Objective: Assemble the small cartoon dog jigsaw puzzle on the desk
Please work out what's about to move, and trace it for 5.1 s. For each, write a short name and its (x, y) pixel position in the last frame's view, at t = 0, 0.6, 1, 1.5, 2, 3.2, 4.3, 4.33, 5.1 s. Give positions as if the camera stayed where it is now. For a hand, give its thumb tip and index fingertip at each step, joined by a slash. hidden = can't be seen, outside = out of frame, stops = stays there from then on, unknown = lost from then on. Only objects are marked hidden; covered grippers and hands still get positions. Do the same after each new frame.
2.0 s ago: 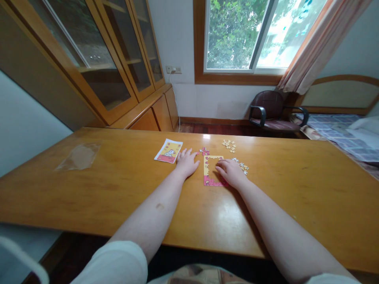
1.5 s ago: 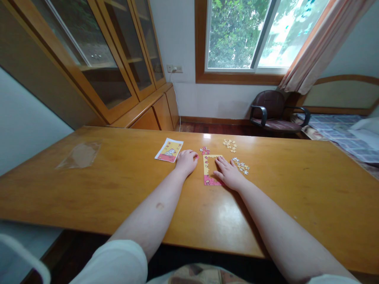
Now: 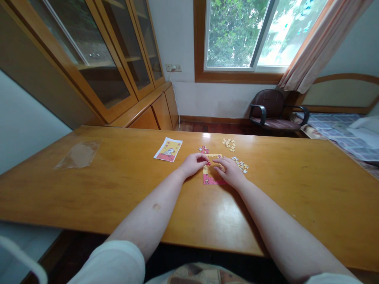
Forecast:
pink jigsaw piece: (208, 163) (211, 168) (214, 177) (215, 179) (215, 179) (215, 179) hidden hidden hidden
small bunch of pink jigsaw pieces: (204, 149) (204, 149) (204, 149) (204, 149) (204, 149) (204, 149) (203, 148) (203, 148) (193, 155)
left hand: (208, 164)/(208, 162) (212, 167)/(209, 166) (207, 176)/(209, 159) (207, 176)/(208, 159) (207, 176)/(208, 159) (207, 176)/(209, 158) (213, 155)/(210, 148) (212, 155)/(209, 148) (212, 180)/(206, 165)
right hand: (216, 167)/(213, 163) (214, 171)/(211, 171) (217, 179)/(214, 181) (218, 180)/(215, 182) (218, 180)/(215, 182) (217, 174)/(215, 175) (216, 166)/(215, 159) (216, 167)/(215, 159) (216, 167)/(218, 163)

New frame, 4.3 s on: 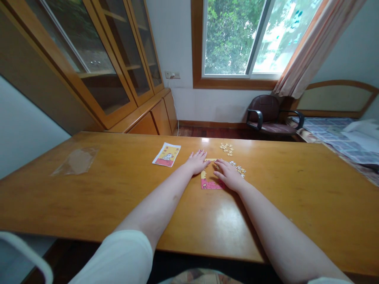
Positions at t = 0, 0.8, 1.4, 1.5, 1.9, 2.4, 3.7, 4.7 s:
small bunch of pink jigsaw pieces: (201, 153) (192, 160) stops
left hand: (210, 160)/(207, 153) (210, 185)/(205, 170) (211, 179)/(204, 165) (211, 177)/(204, 164) (183, 156)/(185, 155) (185, 161)/(189, 158) stops
right hand: (214, 172)/(213, 163) (214, 172)/(217, 168) (212, 172)/(215, 162) (212, 171)/(215, 162) (214, 167)/(213, 162) (218, 163)/(217, 160) stops

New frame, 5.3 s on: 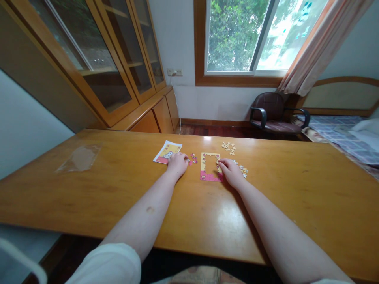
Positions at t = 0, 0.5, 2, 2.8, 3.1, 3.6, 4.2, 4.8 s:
pink jigsaw piece: (187, 160) (189, 157) (187, 158) (191, 162) (201, 166) (210, 171) (217, 171) (217, 174)
left hand: (186, 161)/(187, 160) (188, 159)/(189, 158) (186, 160)/(189, 159) (189, 164)/(191, 164) (202, 167)/(202, 167) (210, 174)/(210, 168) (208, 176)/(210, 175) (209, 183)/(212, 183)
right hand: (219, 163)/(217, 163) (216, 167)/(215, 165) (235, 164)/(233, 165) (224, 163)/(222, 165) (217, 169)/(215, 170) (212, 176)/(211, 173) (219, 173)/(219, 171) (220, 177)/(219, 175)

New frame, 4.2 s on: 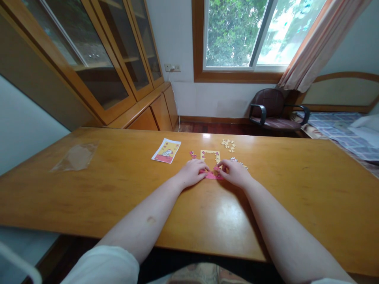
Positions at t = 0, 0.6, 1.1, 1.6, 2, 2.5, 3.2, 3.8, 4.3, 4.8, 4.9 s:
left hand: (207, 174)/(209, 173) (208, 181)/(211, 181) (209, 181)/(211, 180) (209, 181)/(211, 181) (208, 181)/(211, 180) (209, 183)/(214, 175) (201, 171)/(202, 170) (189, 161)/(191, 157) (191, 159)/(191, 153) (187, 158)/(189, 152) (187, 158)/(189, 154)
right hand: (218, 170)/(218, 169) (219, 174)/(218, 172) (221, 174)/(218, 172) (220, 175)/(215, 176) (220, 175)/(215, 176) (221, 170)/(224, 178) (219, 171)/(218, 167) stops

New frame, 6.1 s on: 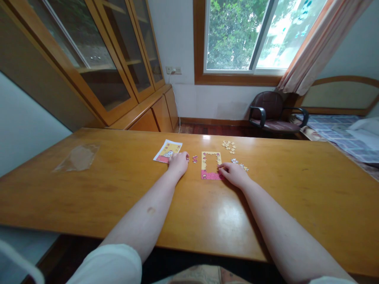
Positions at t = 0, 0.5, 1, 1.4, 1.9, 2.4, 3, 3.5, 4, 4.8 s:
pink patterned jigsaw piece: (188, 159) (195, 159) (210, 168) (212, 169) (209, 172) (207, 172) stops
left hand: (187, 160)/(188, 158) (196, 162)/(196, 158) (213, 170)/(208, 168) (205, 169)/(206, 167) (206, 174)/(204, 170) stops
right hand: (221, 169)/(218, 170) (221, 168)/(219, 168) (212, 174)/(211, 171) (214, 171)/(213, 169) (210, 173)/(211, 172) (209, 172)/(210, 172) (207, 176)/(205, 174) stops

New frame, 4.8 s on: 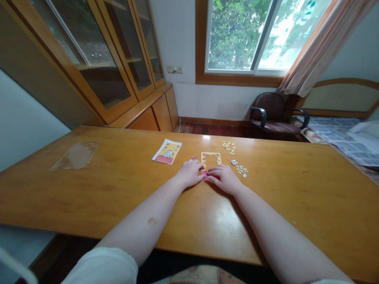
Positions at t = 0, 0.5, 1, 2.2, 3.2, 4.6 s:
left hand: (206, 175)/(204, 171) (207, 175)/(205, 173) (206, 174)/(205, 175) (203, 173)/(203, 171) (188, 160)/(192, 159) (188, 163)/(187, 164)
right hand: (207, 178)/(205, 176) (210, 174)/(209, 175) (211, 173)/(209, 175) (214, 169)/(214, 168) stops

